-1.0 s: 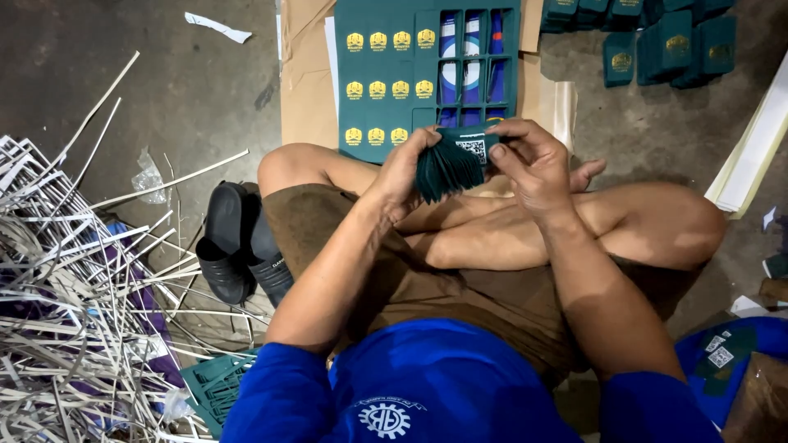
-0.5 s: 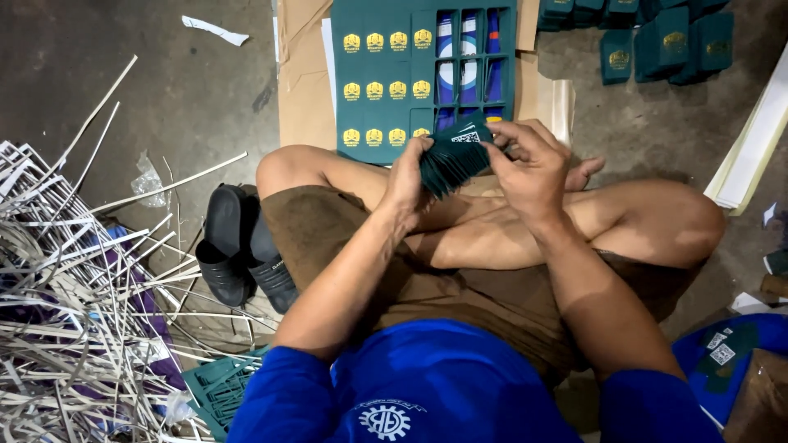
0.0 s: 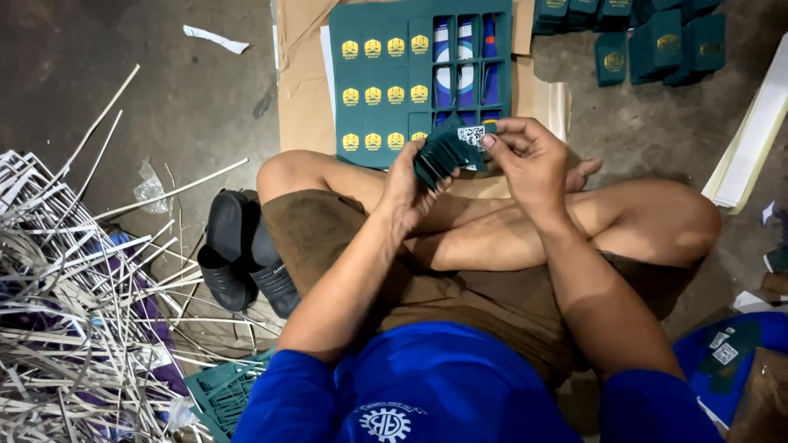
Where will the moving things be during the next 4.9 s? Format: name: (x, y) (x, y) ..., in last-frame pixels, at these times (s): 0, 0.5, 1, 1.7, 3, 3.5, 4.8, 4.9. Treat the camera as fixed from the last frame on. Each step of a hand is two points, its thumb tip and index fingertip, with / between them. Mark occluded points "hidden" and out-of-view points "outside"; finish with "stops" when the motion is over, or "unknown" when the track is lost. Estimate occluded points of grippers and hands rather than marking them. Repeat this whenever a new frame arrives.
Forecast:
bunch of green tags: (443, 158) (411, 163) (397, 177) (406, 180) (397, 200) (396, 200) (392, 195) (392, 194)
green tag with QR code: (468, 137) (491, 101) (505, 93) outside hidden hidden hidden hidden
left hand: (420, 138)/(447, 148) (401, 146)/(425, 156) (394, 143)/(413, 156) (406, 156)/(418, 162) (390, 173)/(410, 178) (385, 172)/(403, 176) (384, 167)/(403, 175) (381, 165)/(401, 172)
right hand: (488, 138)/(494, 125) (517, 118)/(528, 93) (526, 114)/(543, 86) outside outside outside outside outside

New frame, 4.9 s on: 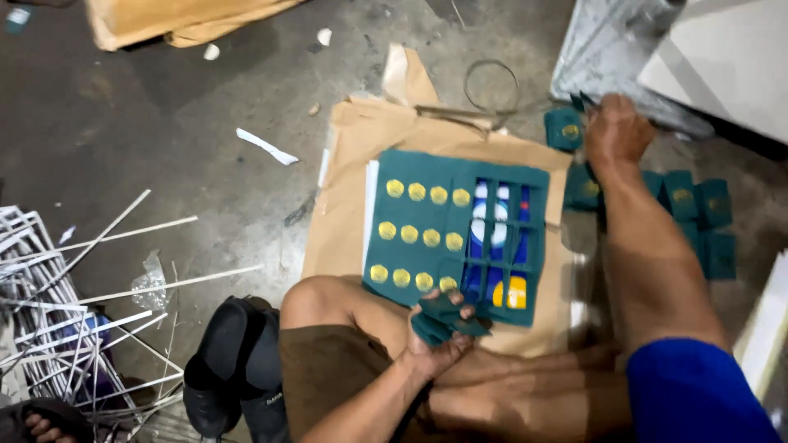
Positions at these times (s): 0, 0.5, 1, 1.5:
green tag with QR code: (582, 102) (566, 104) (564, 111) (593, 129)
right hand: (593, 107)/(606, 108) (565, 123)/(585, 114) (571, 122)/(582, 120) (597, 145)/(587, 128)

